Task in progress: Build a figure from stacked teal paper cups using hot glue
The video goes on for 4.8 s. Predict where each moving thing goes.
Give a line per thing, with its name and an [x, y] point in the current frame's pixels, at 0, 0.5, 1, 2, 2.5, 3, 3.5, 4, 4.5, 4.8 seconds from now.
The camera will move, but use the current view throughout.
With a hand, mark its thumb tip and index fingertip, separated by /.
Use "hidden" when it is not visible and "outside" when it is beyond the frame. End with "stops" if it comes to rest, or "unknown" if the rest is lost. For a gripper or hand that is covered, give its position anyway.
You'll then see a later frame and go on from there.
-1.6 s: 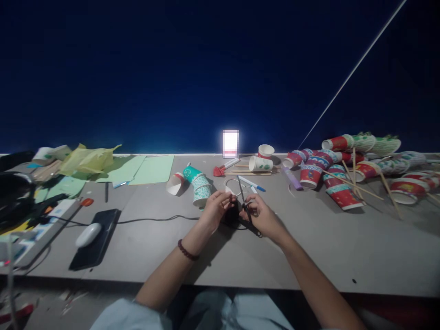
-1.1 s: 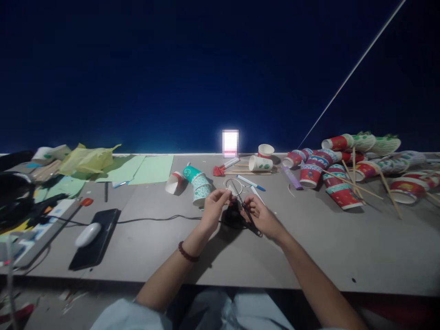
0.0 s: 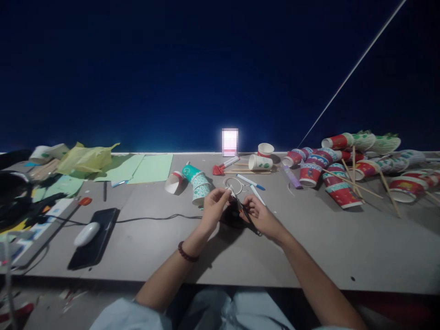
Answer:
black-handled scissors: [241, 204] [241, 205] [240, 203] [240, 203] [239, 204] [239, 204] [239, 204] [238, 204] [242, 198] [253, 200]
right hand: [238, 215]/[245, 206] [238, 216]/[245, 207] [238, 215]/[246, 208] [238, 214]/[247, 208] [238, 215]/[247, 208] [237, 216]/[247, 208] [238, 215]/[247, 208] [238, 214]/[246, 208] [240, 207]/[249, 205] [249, 199]/[258, 198]

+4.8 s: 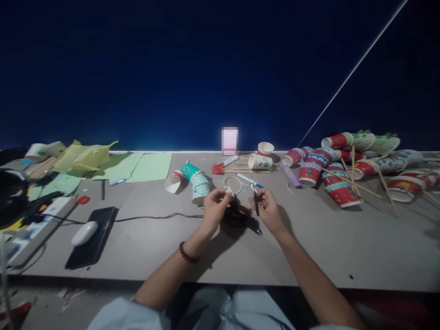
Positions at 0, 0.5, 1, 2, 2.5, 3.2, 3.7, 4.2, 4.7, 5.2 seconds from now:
black-handled scissors: [256, 199] [265, 188] [271, 190] [279, 191] stops
white marker with teal end: [253, 189] [253, 189] [253, 189] [278, 205] hidden hidden [273, 194] [272, 191] stops
small white paper cutout: [231, 193] [232, 195] [231, 192] [246, 199] [254, 203] [254, 203] [251, 200] stops
left hand: [233, 192]/[230, 196] [234, 194]/[226, 193] [236, 195]/[228, 190] [249, 199]/[254, 190] [265, 227]/[266, 222] [258, 229]/[256, 225] [259, 216]/[255, 215] stops
right hand: [249, 198]/[258, 197] [266, 192]/[269, 193] [272, 194]/[274, 195] [266, 195]/[268, 199] [270, 215]/[273, 216] [274, 199]/[273, 196] [258, 189]/[258, 188] [256, 186]/[258, 193] stops

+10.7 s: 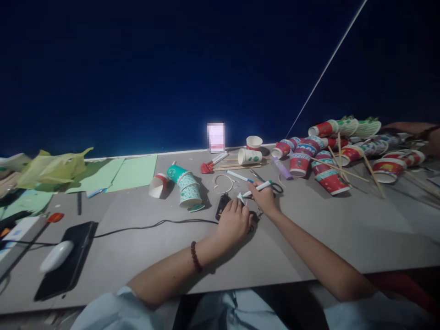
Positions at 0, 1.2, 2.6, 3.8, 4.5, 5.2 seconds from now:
white marker with teal end: [258, 189] [254, 189] [254, 189] [220, 277] [262, 214] [260, 192]
right hand: [248, 182]/[252, 192] [244, 184]/[245, 188] [245, 184]/[250, 194] [201, 287]/[193, 270] [253, 207]/[240, 197] [247, 188]/[255, 197]

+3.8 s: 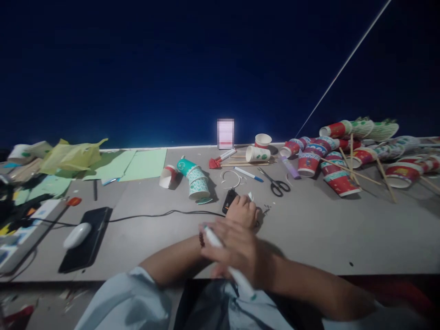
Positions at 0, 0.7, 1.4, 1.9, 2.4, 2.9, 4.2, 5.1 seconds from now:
white marker with teal end: [229, 262] [270, 208] [266, 189] stops
right hand: [211, 269]/[203, 255] [261, 202]/[249, 191] [254, 185]/[261, 194] stops

